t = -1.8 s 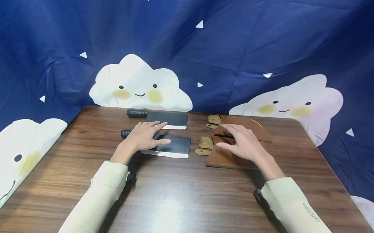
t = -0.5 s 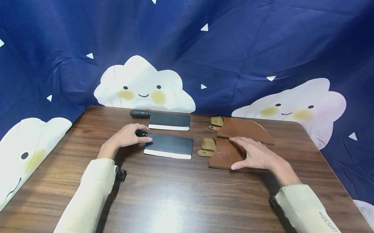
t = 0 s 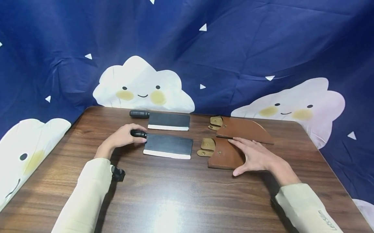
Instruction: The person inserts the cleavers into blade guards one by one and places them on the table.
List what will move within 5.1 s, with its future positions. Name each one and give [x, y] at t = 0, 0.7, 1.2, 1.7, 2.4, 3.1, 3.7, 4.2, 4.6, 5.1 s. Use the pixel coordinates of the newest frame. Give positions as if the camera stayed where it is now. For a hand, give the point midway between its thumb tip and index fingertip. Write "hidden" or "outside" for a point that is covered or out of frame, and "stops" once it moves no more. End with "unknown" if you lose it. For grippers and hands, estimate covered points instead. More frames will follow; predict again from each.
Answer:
black-handled cleaver: [162, 144] [161, 144] [161, 144] [162, 144] [164, 140] [172, 136] [171, 136] [173, 135] stops
rectangular brown leather blade guard: [235, 155] [236, 155] [235, 151] [236, 150] [235, 151] [234, 149] [233, 148] [232, 145] stops
left hand: [151, 135] [149, 136] [148, 137] [148, 136] [149, 132] [156, 128] [155, 128] [158, 127] stops
right hand: [235, 156] [235, 155] [236, 151] [236, 150] [234, 151] [232, 149] [231, 148] [230, 145] stops

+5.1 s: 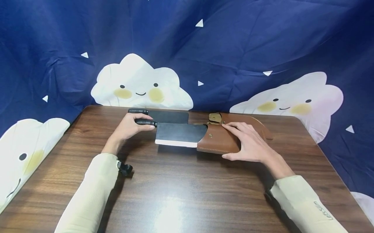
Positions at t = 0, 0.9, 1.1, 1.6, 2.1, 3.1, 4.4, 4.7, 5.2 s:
black-handled cleaver: [172, 132] [174, 131] [174, 132] [175, 132] [175, 134] [177, 132] [180, 131] stops
rectangular brown leather blade guard: [227, 140] [222, 139] [221, 140] [219, 140] [217, 140] [212, 140] [210, 140] stops
left hand: [158, 124] [162, 123] [162, 124] [165, 125] [166, 125] [174, 125] [179, 126] stops
right hand: [227, 140] [222, 140] [221, 140] [219, 140] [216, 140] [213, 140] [210, 141] stops

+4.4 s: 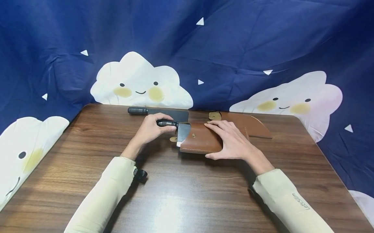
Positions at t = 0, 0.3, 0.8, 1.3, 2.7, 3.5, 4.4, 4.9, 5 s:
rectangular brown leather blade guard: [210, 139] [210, 140] [209, 139] [211, 143] [206, 144] [205, 143] [204, 148] stops
left hand: [179, 124] [179, 124] [181, 124] [184, 126] [184, 131] [185, 130] [184, 136] stops
right hand: [210, 140] [210, 140] [209, 140] [210, 143] [204, 144] [203, 143] [202, 148] [201, 148] unknown

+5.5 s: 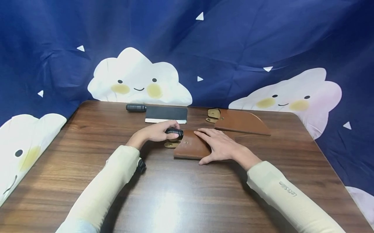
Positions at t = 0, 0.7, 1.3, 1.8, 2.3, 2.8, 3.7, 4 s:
curved brown leather blade guard: [238, 122] [238, 122] [238, 122] [238, 122] [238, 122] [238, 122] [225, 116] [223, 115]
left hand: [183, 134] [175, 124] [162, 115] [155, 110] [153, 107] [148, 106] stops
right hand: [200, 146] [209, 132] [225, 122] [231, 121] stops

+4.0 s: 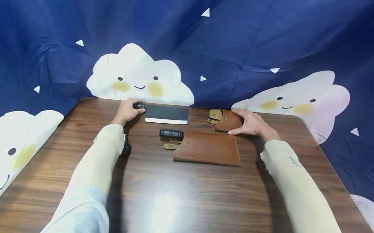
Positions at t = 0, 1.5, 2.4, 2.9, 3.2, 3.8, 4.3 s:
black-handled cleaver: [161, 113] [163, 114] [175, 111] [179, 111] [180, 111] [183, 113] [183, 113]
curved brown leather blade guard: [234, 121] [241, 119] [242, 121] [241, 122] stops
left hand: [148, 106] [148, 107] [159, 103] [163, 102] [163, 102] [167, 103] [168, 103]

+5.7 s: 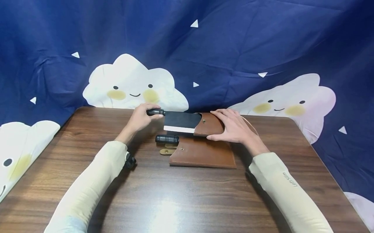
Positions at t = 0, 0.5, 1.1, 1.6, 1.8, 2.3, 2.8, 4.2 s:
curved brown leather blade guard: [216, 125] [213, 125] [211, 125] [207, 124] [206, 124] [204, 125] [203, 126] [199, 123]
left hand: [166, 112] [167, 112] [170, 112] [174, 112] [175, 112] stops
right hand: [214, 125] [211, 124] [208, 124] [204, 124] [204, 124] [202, 124] [200, 126] [197, 122]

